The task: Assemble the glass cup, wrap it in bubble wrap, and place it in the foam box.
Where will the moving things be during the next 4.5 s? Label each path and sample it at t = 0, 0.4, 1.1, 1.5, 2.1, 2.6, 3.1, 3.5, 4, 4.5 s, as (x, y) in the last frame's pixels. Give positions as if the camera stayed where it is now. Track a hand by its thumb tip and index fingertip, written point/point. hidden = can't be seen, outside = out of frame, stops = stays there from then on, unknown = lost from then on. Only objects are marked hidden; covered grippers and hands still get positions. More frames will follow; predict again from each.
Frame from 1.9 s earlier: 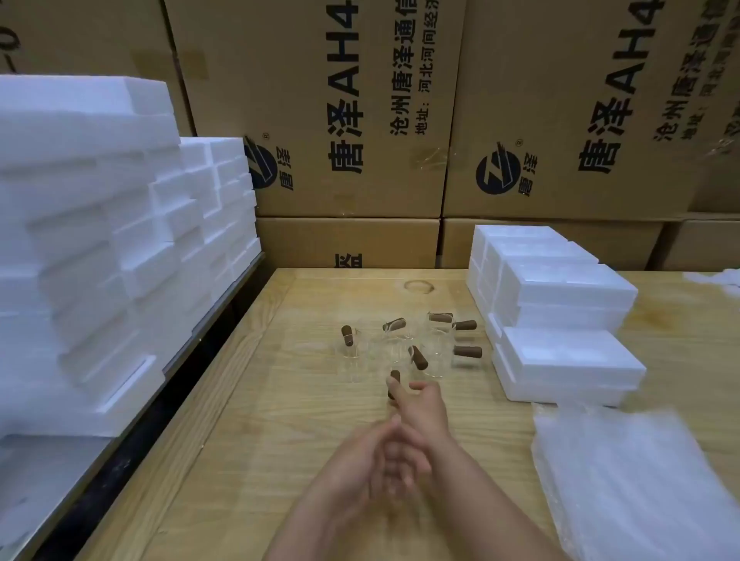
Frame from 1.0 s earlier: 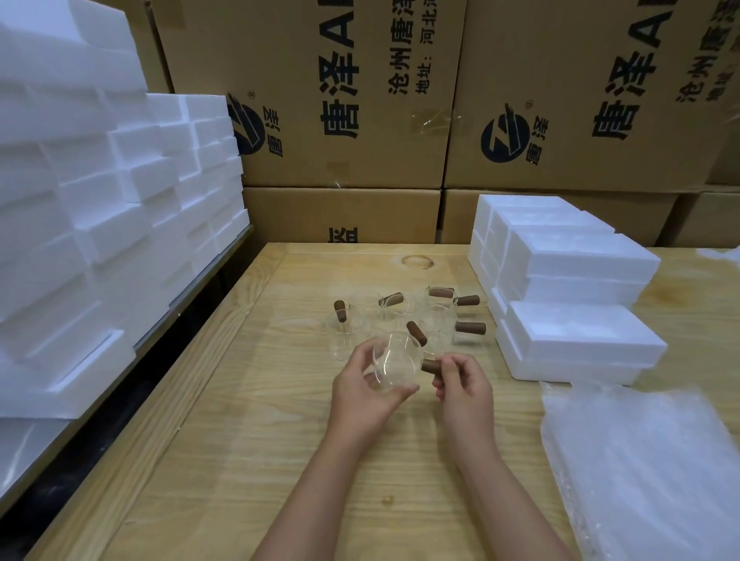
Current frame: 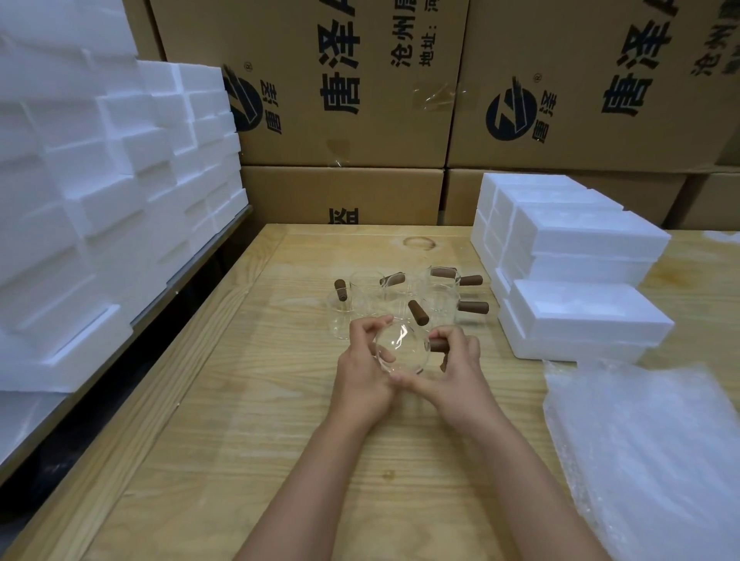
glass cup with wooden handle: (405, 347) (402, 348) (405, 347) (394, 336) (418, 331) (409, 345) (414, 359) (404, 342) (402, 344) (415, 349)
left hand: (421, 369)/(392, 322) (426, 374)/(391, 331) (414, 371)/(392, 333) (417, 364)/(381, 328) (436, 378)/(375, 286) (433, 373)/(411, 312) (423, 380)/(424, 323) (425, 367)/(403, 309) (431, 368)/(407, 308) (411, 373)/(412, 318)
right hand: (387, 379)/(422, 337) (422, 341)/(426, 345) (377, 363)/(428, 337) (410, 348)/(421, 317) (467, 321)/(458, 324) (439, 320)/(441, 323) (397, 341)/(441, 327) (388, 367)/(411, 316) (421, 328)/(414, 329) (380, 346)/(421, 330)

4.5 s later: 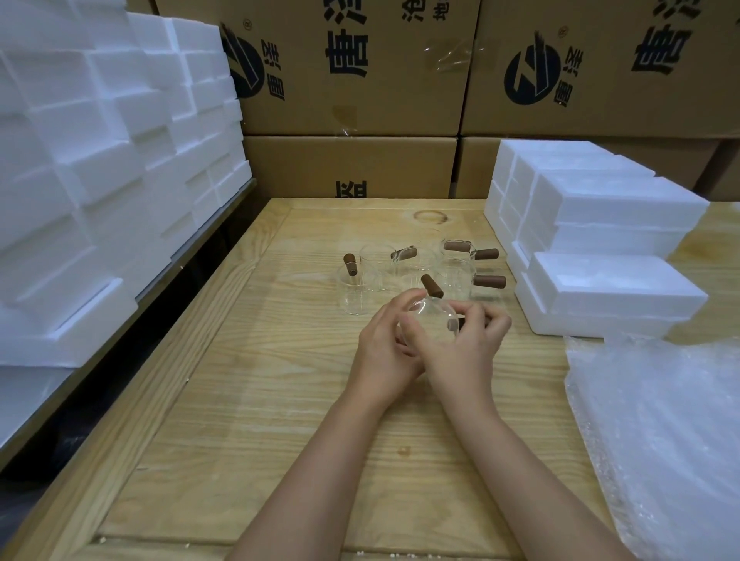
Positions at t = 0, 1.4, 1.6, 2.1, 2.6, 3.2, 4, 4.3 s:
glass cup with wooden handle: (430, 324) (435, 309) (416, 318) (417, 309) (422, 294) (425, 292) (434, 293) (448, 290)
left hand: (425, 348)/(428, 291) (430, 328)/(422, 285) (419, 308)/(434, 302) (414, 303)/(422, 291) (415, 306)/(422, 301) (420, 315)/(410, 281) (435, 330)/(407, 301) (436, 317)/(429, 297)
right hand: (394, 320)/(437, 304) (488, 295)/(482, 297) (457, 304)/(460, 297) (399, 319)/(434, 312) (440, 306)/(426, 302) (434, 305)/(441, 297) (432, 304)/(448, 293) (469, 289)/(443, 289)

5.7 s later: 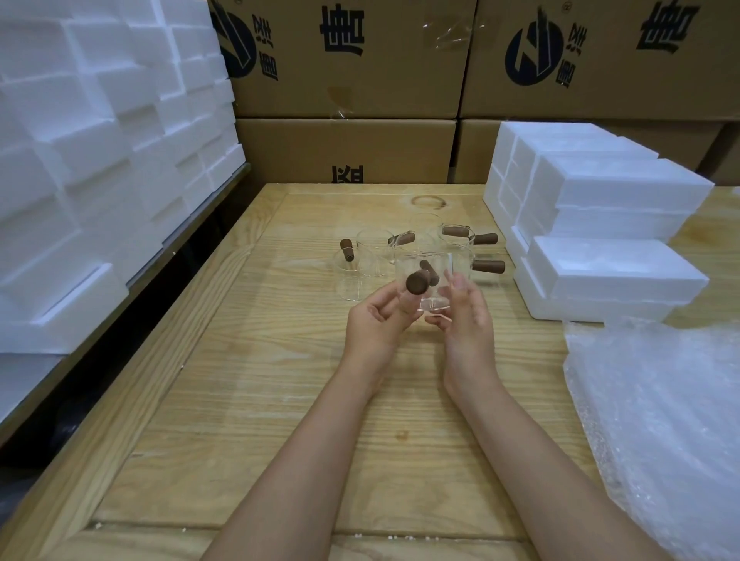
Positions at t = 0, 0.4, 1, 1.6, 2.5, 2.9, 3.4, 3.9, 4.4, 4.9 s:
glass cup with wooden handle: (425, 282) (422, 285) (419, 300) (430, 304) (406, 306) (397, 301) (415, 297) (419, 296) (432, 304) (431, 309)
left hand: (428, 289)/(424, 281) (432, 307)/(405, 278) (418, 294)/(413, 270) (444, 321)/(424, 275) (385, 277)/(422, 294) (380, 278)/(424, 298) (416, 286)/(421, 285) (437, 322)/(402, 273) (451, 337)/(428, 269) (432, 334)/(426, 273)
right hand: (454, 275)/(440, 265) (438, 277)/(431, 261) (440, 289)/(416, 284) (481, 276)/(473, 299) (437, 281)/(421, 287) (414, 305)/(404, 273) (446, 280)/(443, 275) (470, 272)/(454, 288) (465, 302)/(461, 305) (467, 303)/(464, 303)

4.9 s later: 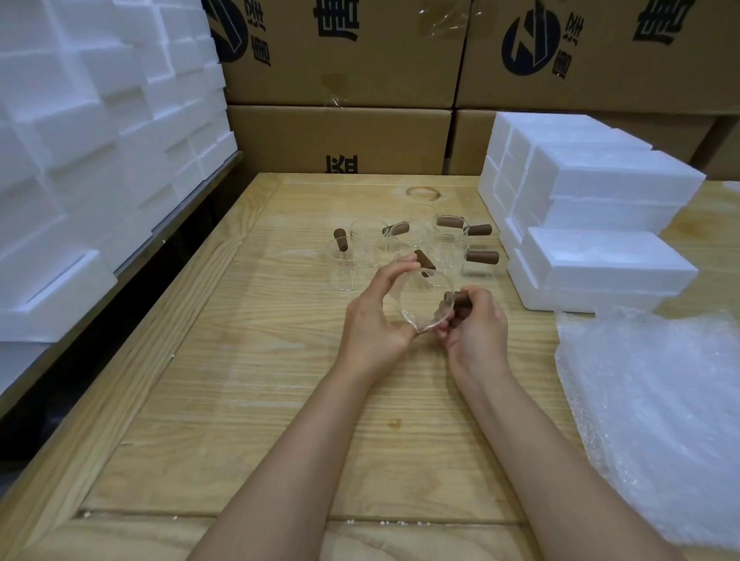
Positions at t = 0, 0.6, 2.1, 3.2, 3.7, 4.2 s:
glass cup with wooden handle: (424, 298) (424, 291) (414, 281) (412, 314) (416, 315) (419, 314)
left hand: (425, 324)/(420, 262) (445, 326)/(418, 260) (429, 314)/(400, 263) (433, 337)/(399, 296) (431, 341)/(406, 295) (450, 342)/(411, 272)
right hand: (461, 293)/(458, 293) (471, 285)/(460, 293) (464, 263)/(456, 278) (454, 295)/(450, 302) (588, 265)/(590, 258) (665, 419)/(685, 427)

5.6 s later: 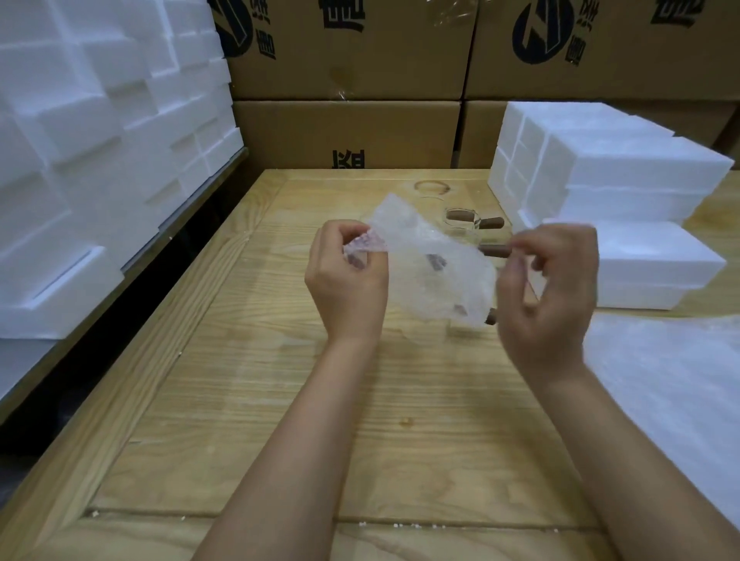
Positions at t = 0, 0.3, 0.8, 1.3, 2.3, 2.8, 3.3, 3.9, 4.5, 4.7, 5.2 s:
glass cup with wooden handle: (430, 316) (430, 316) (430, 316) (430, 316) (471, 265) (452, 275) (452, 275) (456, 274) (438, 294) (428, 297) (413, 296)
bubble wrap bag: (428, 264) (431, 262) (435, 244) (440, 258) (446, 263) (449, 270) (460, 276) (482, 257) (447, 261) (428, 268) (416, 272)
left hand: (372, 243)/(367, 233) (376, 253)/(373, 247) (390, 248)/(385, 235) (378, 248)/(385, 251) (395, 254)/(397, 241) (407, 256)/(415, 249) (412, 253)/(431, 255) (432, 269)/(433, 254) (435, 256)/(424, 249) (430, 255)/(432, 252) (396, 244)/(424, 244)
right hand: (517, 250)/(507, 235) (445, 280)/(449, 269) (455, 282)/(463, 213) (499, 304)/(491, 296) (530, 253)/(523, 257) (500, 272)/(507, 253) (503, 261)/(513, 246) (523, 271)/(521, 248) (464, 292)/(459, 285) (432, 311)/(426, 301) (441, 321)/(449, 321)

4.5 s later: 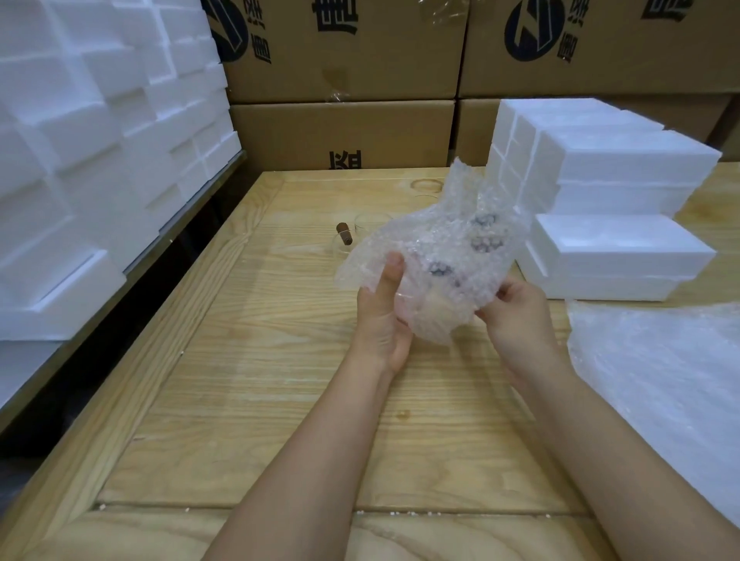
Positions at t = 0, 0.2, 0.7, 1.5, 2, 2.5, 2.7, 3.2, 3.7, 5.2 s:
glass cup with wooden handle: (430, 289) (421, 292) (406, 292) (435, 293) (453, 292) (447, 304) (444, 310) (448, 314) (440, 310) (412, 286)
bubble wrap bag: (439, 257) (421, 264) (410, 269) (462, 267) (473, 268) (465, 276) (456, 284) (465, 290) (451, 303) (416, 285)
left hand: (425, 251)/(418, 246) (421, 251)/(426, 249) (388, 242)/(418, 241) (424, 262)/(439, 258) (429, 279)/(428, 270) (434, 283)/(426, 290) (434, 297)/(434, 281) (448, 303)/(452, 282) (421, 307)/(432, 276) (390, 287)/(393, 271)
right hand: (457, 287)/(452, 281) (426, 306)/(421, 297) (435, 316)/(442, 315) (527, 250)/(538, 234) (489, 259)/(486, 264) (494, 255)/(480, 263) (471, 259)/(463, 280) (460, 305)/(450, 293) (456, 277)/(433, 268) (435, 308)/(447, 258)

